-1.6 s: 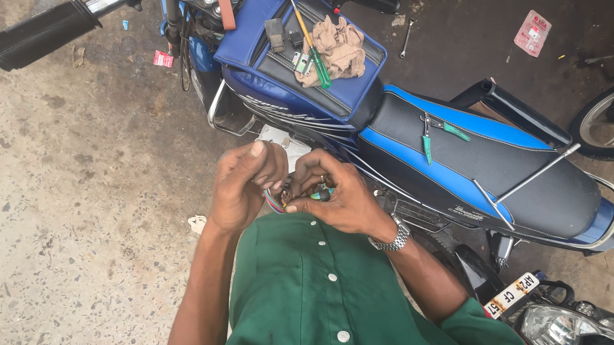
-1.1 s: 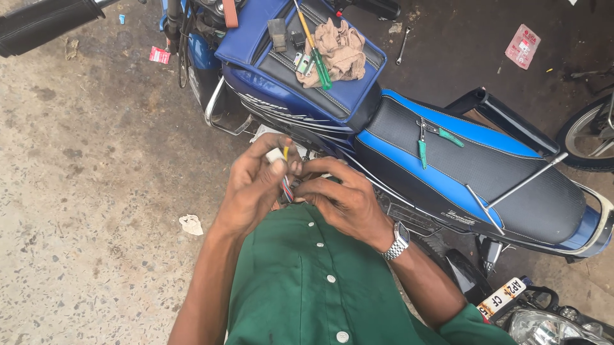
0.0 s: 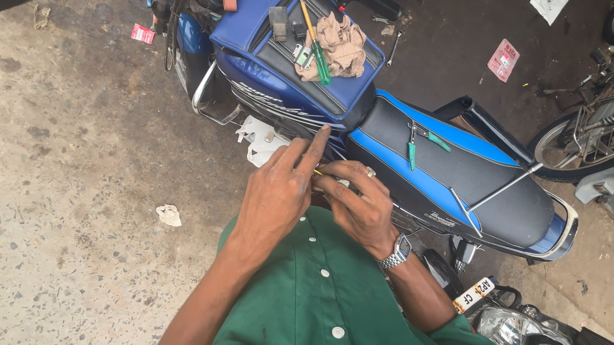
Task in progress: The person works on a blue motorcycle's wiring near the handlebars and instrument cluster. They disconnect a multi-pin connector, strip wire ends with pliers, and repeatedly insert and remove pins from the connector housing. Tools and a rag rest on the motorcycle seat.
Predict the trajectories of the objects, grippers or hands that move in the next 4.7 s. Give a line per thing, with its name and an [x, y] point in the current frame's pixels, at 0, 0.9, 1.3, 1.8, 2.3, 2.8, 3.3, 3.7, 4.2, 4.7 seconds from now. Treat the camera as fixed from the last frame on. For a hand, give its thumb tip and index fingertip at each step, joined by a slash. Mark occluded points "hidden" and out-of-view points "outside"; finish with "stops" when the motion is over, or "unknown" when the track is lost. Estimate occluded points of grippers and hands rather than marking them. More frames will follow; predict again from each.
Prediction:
wiring harness with white multi-pin connectors: [317, 173] [318, 168] [325, 166] [321, 167] [330, 169] [333, 161] [347, 153] [365, 150] [402, 149] [422, 153]
left hand: [309, 175]/[324, 123] [330, 177]/[322, 144] [336, 173]/[328, 140] [337, 171]/[322, 144] [346, 170]/[328, 148] [350, 164]/[341, 136] [369, 168]/[359, 125] [367, 150]/[355, 113] [389, 143]/[394, 108] [413, 147]/[430, 123]
right hand: [324, 187]/[318, 178] [337, 172]/[343, 167] [354, 165]/[347, 162] [350, 168]/[348, 162] [351, 160]/[351, 156] [367, 161]/[363, 149] [395, 168]/[390, 149] [392, 157]/[396, 146] [426, 157]/[432, 138] [438, 156]/[427, 153]

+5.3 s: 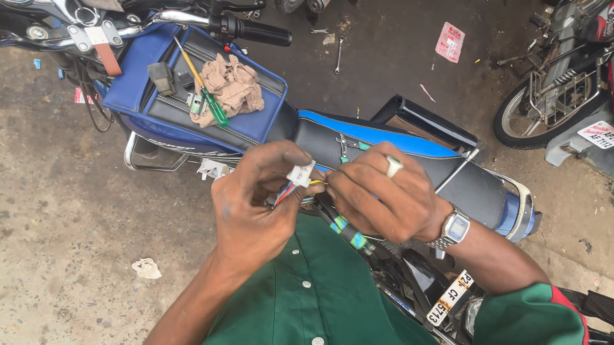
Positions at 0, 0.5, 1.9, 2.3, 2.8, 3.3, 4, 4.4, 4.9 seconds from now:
wiring harness with white multi-pin connectors: [315, 188] [340, 176] [357, 163] [337, 163] [331, 133] [334, 137] [326, 160] stops
left hand: [306, 180]/[300, 154] [328, 174]/[323, 141] [366, 170]/[349, 129] [345, 169]/[337, 140] [348, 151]/[328, 117] [332, 158]/[333, 127] [333, 165]/[321, 136] [336, 163]/[316, 131] [341, 168]/[331, 142]
right hand: [333, 182]/[335, 172] [361, 175]/[364, 157] [376, 171]/[376, 159] [354, 173]/[352, 168] [352, 129]/[354, 119] [344, 132]/[343, 126] [345, 164]/[339, 170] [349, 171]/[347, 158] [342, 167]/[332, 159]

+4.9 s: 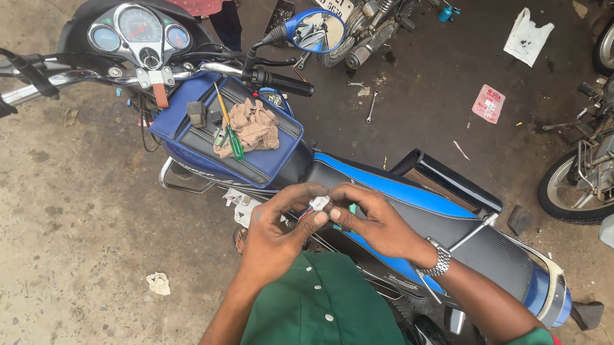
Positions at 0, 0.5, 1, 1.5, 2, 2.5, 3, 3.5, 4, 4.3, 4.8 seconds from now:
wiring harness with white multi-pin connectors: [319, 210] [311, 217] [300, 212] [309, 218] [318, 231] [297, 236] [283, 237] [260, 229] [228, 207] [204, 222] [184, 238]
left hand: [327, 217]/[322, 190] [305, 206]/[300, 183] [282, 191]/[286, 168] [292, 214]/[296, 171] [298, 216]/[299, 203] [293, 213]/[285, 208] [262, 230]/[264, 206] [278, 239]/[272, 230] [230, 235]/[230, 215] [204, 245]/[209, 236] [174, 261]/[183, 238]
right hand: [331, 215]/[326, 207] [315, 212]/[314, 203] [315, 231]/[306, 205] [323, 232]/[321, 215] [329, 239]/[320, 219] [315, 244]/[304, 220] [290, 248]/[289, 226] [268, 237]/[262, 207] [231, 228]/[235, 212] [202, 249]/[203, 217] [170, 268]/[173, 231]

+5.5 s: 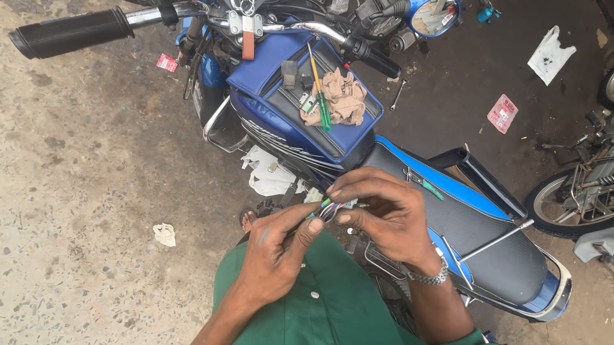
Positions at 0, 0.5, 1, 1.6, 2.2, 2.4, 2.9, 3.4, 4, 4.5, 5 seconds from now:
wiring harness with white multi-pin connectors: [328, 208] [334, 218] [334, 208] [320, 192] [307, 191] [310, 186] [308, 192] [326, 188] [333, 186] [338, 188] [382, 197]
left hand: [319, 222]/[321, 207] [328, 229]/[334, 218] [328, 224]/[327, 204] [313, 204]/[316, 198] [311, 207]/[304, 185] [303, 200]/[302, 197] [301, 199]/[303, 187] [314, 202]/[319, 182] [326, 203]/[332, 198] [332, 203]/[329, 180] [378, 222]/[366, 191]
right hand: [338, 217]/[336, 195] [349, 226]/[352, 213] [351, 217]/[351, 202] [335, 189]/[325, 186] [326, 194]/[318, 182] [322, 193]/[317, 182] [319, 193]/[315, 182] [323, 203]/[321, 178] [348, 195]/[339, 171] [352, 198]/[352, 177] [396, 205]/[410, 179]

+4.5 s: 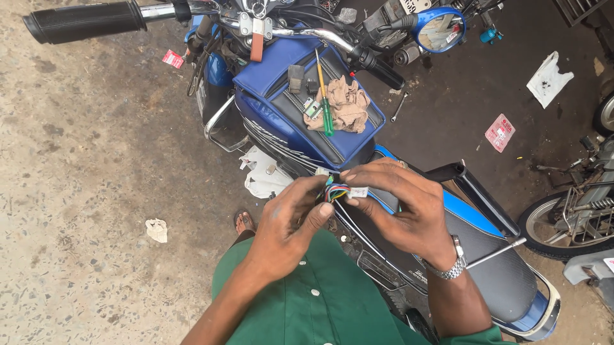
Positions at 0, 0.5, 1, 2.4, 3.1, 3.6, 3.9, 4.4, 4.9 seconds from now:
wiring harness with white multi-pin connectors: [337, 192] [379, 204] [410, 206] [444, 232] [463, 243] [456, 235] [450, 231] [462, 251] [463, 254]
left hand: [330, 206]/[328, 183] [373, 228]/[364, 197] [399, 225]/[393, 207] [455, 218]/[440, 217] [488, 234]/[478, 223] [462, 228]/[454, 216] [452, 217]/[443, 214] [477, 230]/[464, 222] [473, 229]/[460, 226]
right hand: [349, 203]/[350, 182] [392, 212]/[408, 187] [414, 222]/[416, 206] [453, 243]/[455, 233] [461, 250]/[448, 239] [463, 258]/[460, 248] [462, 254]/[459, 245] [467, 261]/[453, 265] [470, 273]/[479, 260]

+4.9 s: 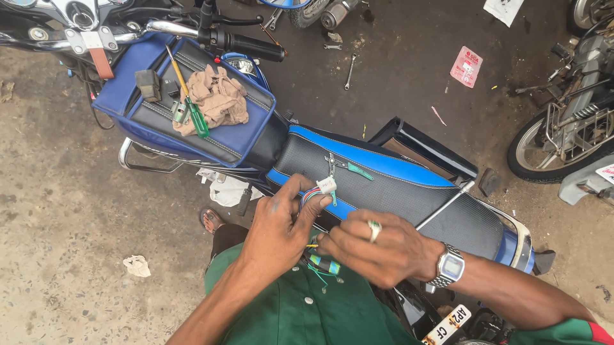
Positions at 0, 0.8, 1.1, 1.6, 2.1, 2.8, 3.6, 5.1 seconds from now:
wiring harness with white multi-pin connectors: [317, 233] [312, 234] [310, 233] [334, 206] [317, 232] [286, 217] [289, 207] [285, 229]
green-handled wire stripper pliers: [341, 172] [341, 172] [341, 172] [341, 172] [341, 172] [343, 173] [324, 241] [321, 264]
left hand: [325, 199]/[317, 199] [318, 197]/[308, 194] [316, 195]/[307, 192] [334, 209]/[324, 196] [327, 198]/[315, 189] [280, 188]/[274, 194] [277, 178]/[271, 183] [275, 198]/[275, 202]
right hand: [326, 253]/[327, 236] [327, 250]/[324, 235] [326, 254]/[322, 235] [337, 241]/[327, 257] [330, 252]/[325, 240] [337, 194]/[353, 163] [318, 256]/[325, 223] [317, 282]/[320, 264]

